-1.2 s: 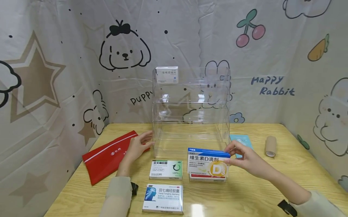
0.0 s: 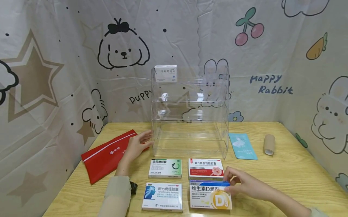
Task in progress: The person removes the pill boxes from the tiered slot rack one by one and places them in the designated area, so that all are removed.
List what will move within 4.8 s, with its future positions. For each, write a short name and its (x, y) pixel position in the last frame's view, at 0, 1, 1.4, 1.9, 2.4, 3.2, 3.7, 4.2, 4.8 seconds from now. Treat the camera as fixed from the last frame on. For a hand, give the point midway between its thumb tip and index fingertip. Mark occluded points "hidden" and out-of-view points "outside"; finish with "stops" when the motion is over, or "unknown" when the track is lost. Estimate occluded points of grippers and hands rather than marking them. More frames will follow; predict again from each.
right hand: (223, 184) (221, 185) (221, 185) (220, 160) (205, 120) (184, 80) (174, 72) stops

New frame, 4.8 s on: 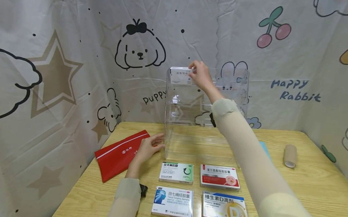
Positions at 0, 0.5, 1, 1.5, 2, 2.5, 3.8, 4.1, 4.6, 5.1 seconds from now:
small white pill box: (181, 75) (184, 75) (191, 68) (208, 73) (229, 95) (245, 129) (267, 189) (266, 188) (264, 186) (264, 186)
right hand: (189, 72) (192, 71) (201, 66) (219, 72) (240, 93) (256, 126) (275, 179) (273, 179) (269, 177) (268, 177)

